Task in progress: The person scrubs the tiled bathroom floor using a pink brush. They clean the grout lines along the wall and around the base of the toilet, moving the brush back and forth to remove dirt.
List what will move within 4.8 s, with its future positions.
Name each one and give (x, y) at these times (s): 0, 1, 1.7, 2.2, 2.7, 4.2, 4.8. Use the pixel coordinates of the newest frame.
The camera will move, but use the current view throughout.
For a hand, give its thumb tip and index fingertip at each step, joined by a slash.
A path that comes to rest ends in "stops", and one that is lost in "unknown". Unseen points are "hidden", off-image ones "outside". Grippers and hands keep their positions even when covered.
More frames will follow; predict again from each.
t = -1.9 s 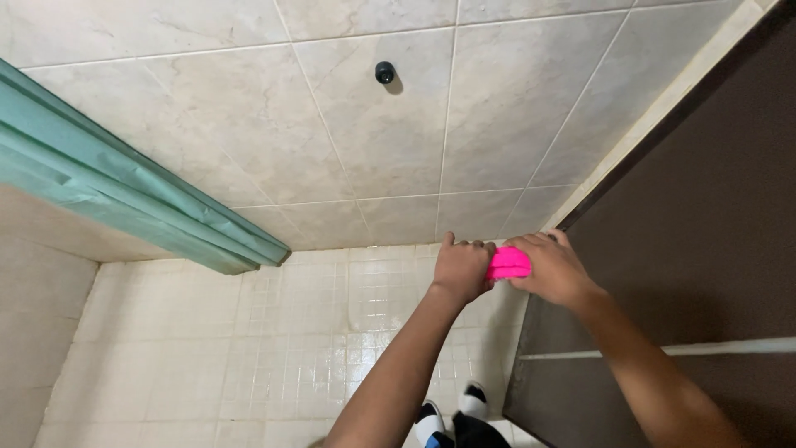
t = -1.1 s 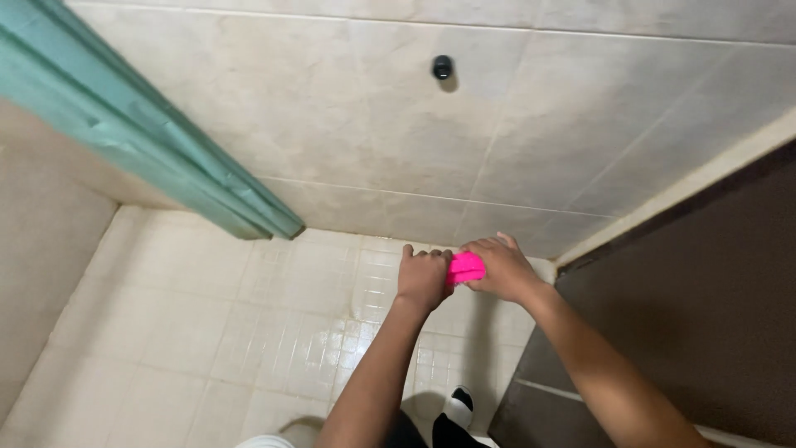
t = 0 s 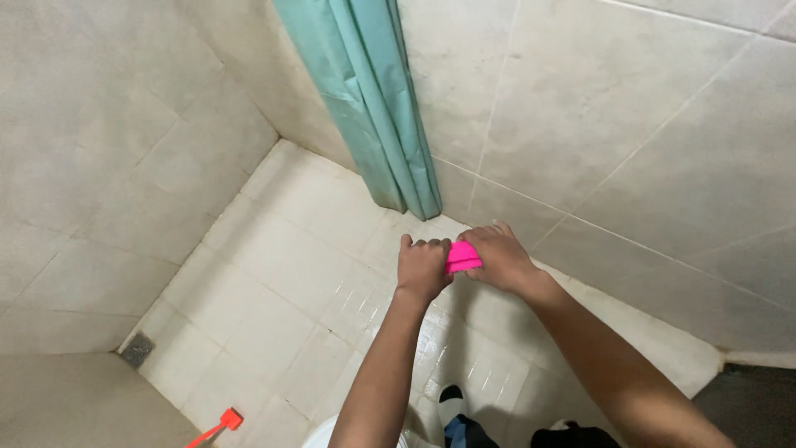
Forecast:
pink scrub brush: (463, 256) (357, 270) (312, 299) (340, 281) (402, 321) (403, 306) (404, 299)
left hand: (447, 274)/(443, 255) (353, 288)/(339, 267) (312, 323)/(297, 301) (345, 296)/(324, 284) (403, 333)/(389, 328) (403, 370)/(395, 369) (400, 368)/(389, 365)
right hand: (467, 272)/(460, 242) (369, 275)/(349, 256) (325, 303)/(306, 287) (359, 281)/(335, 276) (415, 319)/(394, 318) (413, 309)/(393, 306) (413, 304)/(398, 299)

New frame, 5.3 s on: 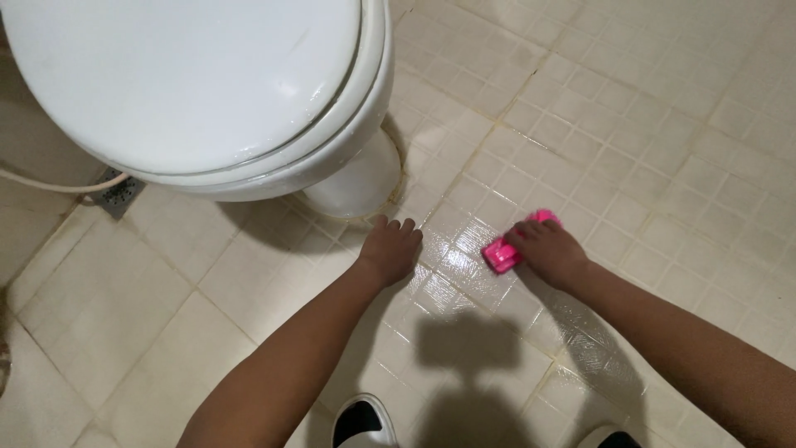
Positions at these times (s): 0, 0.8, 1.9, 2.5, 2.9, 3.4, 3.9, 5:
pink scrub brush: (520, 241) (497, 260) (524, 223) (509, 223) (485, 247) (483, 259) (502, 237) (473, 256)
left hand: (408, 257)/(409, 242) (412, 257)/(415, 238) (415, 256)/(414, 239) (413, 262)/(414, 241) (413, 258)/(414, 241) (412, 256)/(413, 241) (415, 263)/(422, 238) (415, 281)/(443, 247)
right hand: (523, 260)/(511, 237) (482, 313)/(472, 260) (496, 259)/(500, 216) (512, 265)/(502, 209) (500, 274)/(474, 239) (505, 286)/(474, 252) (505, 254)/(493, 226) (481, 275)/(452, 246)

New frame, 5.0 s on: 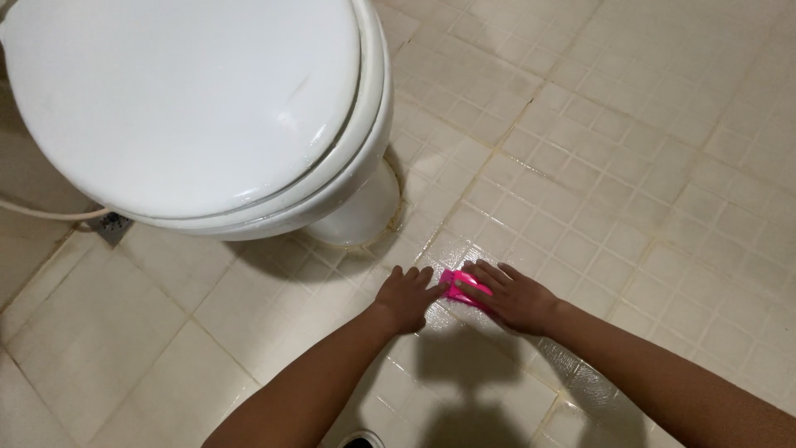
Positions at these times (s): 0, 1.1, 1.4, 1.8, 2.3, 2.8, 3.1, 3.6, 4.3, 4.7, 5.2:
pink scrub brush: (476, 292) (519, 259) (482, 312) (510, 271) (521, 265) (497, 306) (532, 265) (511, 279) (515, 262) (485, 298) (480, 306)
left hand: (418, 318)/(445, 282) (418, 291)/(427, 268) (419, 292)/(427, 266) (419, 293)/(426, 270) (420, 296)/(430, 269) (404, 294)/(411, 265) (412, 294)/(419, 269) (411, 293)/(418, 268) (408, 295)/(414, 268) (414, 303)/(428, 267) (434, 308)/(446, 274)
right hand: (484, 312)/(454, 282) (527, 282)/(497, 249) (495, 328)/(468, 297) (516, 290)/(492, 258) (529, 285)/(507, 247) (511, 321)/(484, 287) (541, 287)/(516, 251) (522, 299)/(490, 267) (522, 281)/(498, 242) (492, 316)/(469, 281) (492, 328)/(463, 295)

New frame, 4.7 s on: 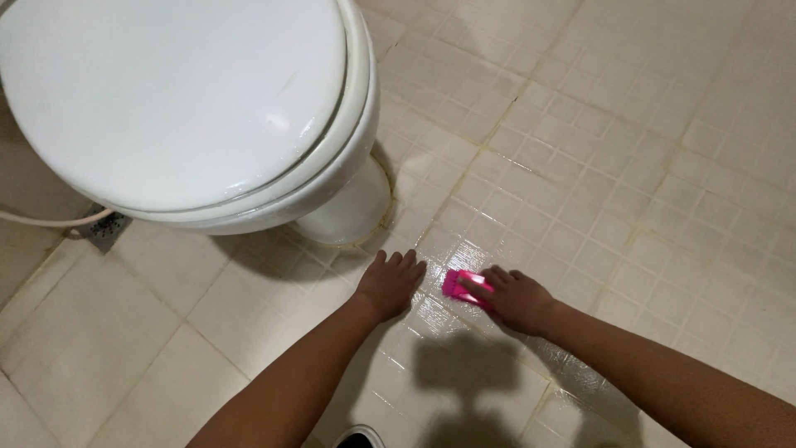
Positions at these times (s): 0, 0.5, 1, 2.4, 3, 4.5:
pink scrub brush: (476, 291) (471, 299) (487, 254) (527, 243) (454, 297) (482, 260)
left hand: (406, 297)/(419, 262) (426, 302)/(437, 268) (405, 293)/(421, 268) (401, 294)/(412, 265) (407, 298)/(423, 264) (419, 308)/(439, 278)
right hand: (484, 308)/(460, 275) (484, 320)/(455, 288) (492, 271)/(472, 239) (525, 269)/(526, 221) (466, 311)/(437, 276) (491, 276)/(482, 263)

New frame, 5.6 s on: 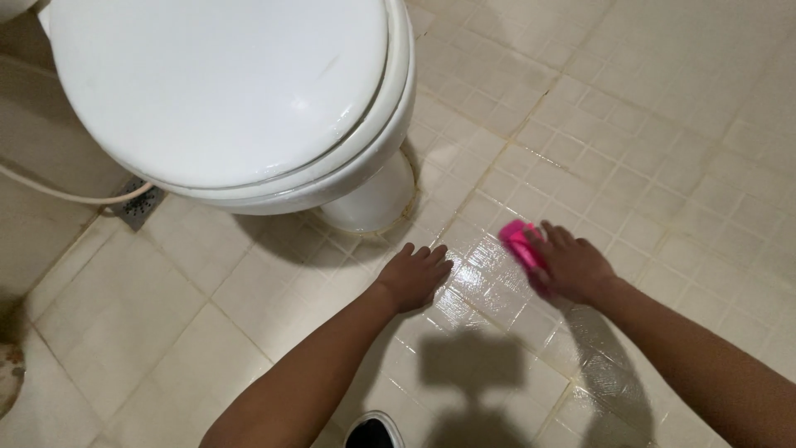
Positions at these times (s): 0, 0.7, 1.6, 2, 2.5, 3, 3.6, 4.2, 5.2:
pink scrub brush: (530, 253) (493, 281) (529, 250) (497, 294) (501, 269) (501, 295) (529, 269) (507, 299) (489, 289)
left hand: (430, 292)/(447, 263) (434, 288)/(447, 262) (426, 292)/(436, 266) (428, 294)/(439, 266) (426, 294)/(439, 264) (427, 293)/(438, 266) (427, 292)/(435, 267) (424, 295)/(435, 268) (420, 288)/(427, 266)
right hand: (530, 273)/(526, 231) (504, 309)/(475, 265) (534, 284)/(521, 231) (509, 315)/(476, 280) (495, 280)/(478, 251) (502, 308)/(476, 280) (523, 277)/(503, 249) (487, 315)/(461, 292) (472, 309)/(448, 287)

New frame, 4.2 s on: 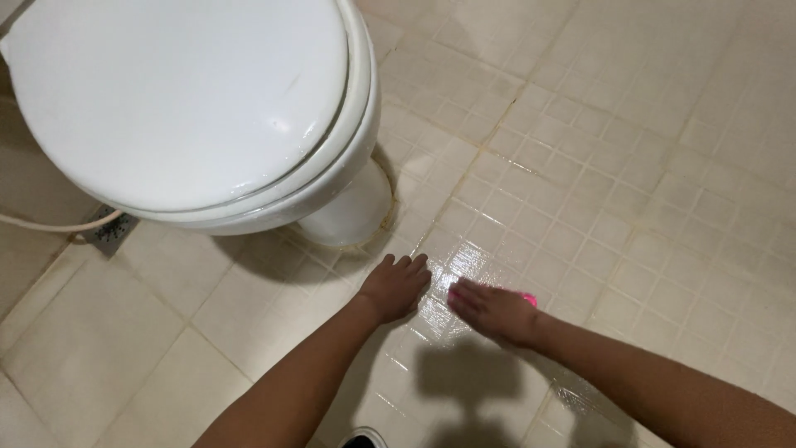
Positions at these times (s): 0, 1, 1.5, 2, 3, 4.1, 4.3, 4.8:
pink scrub brush: (495, 301) (477, 292) (519, 241) (472, 317) (494, 268) (489, 192) (489, 187) (493, 185)
left hand: (413, 301)/(423, 274) (409, 294)/(415, 271) (407, 295)/(417, 271) (421, 301)/(438, 269) (484, 287)/(484, 241) (495, 184)/(486, 173) (496, 192)/(479, 175) (493, 195)/(471, 175)
right hand: (477, 318)/(450, 297) (461, 312)/(437, 292) (500, 251)/(481, 227) (464, 333)/(435, 313) (504, 289)/(496, 245) (505, 200)/(476, 173) (506, 197)/(476, 174) (510, 193)/(480, 175)

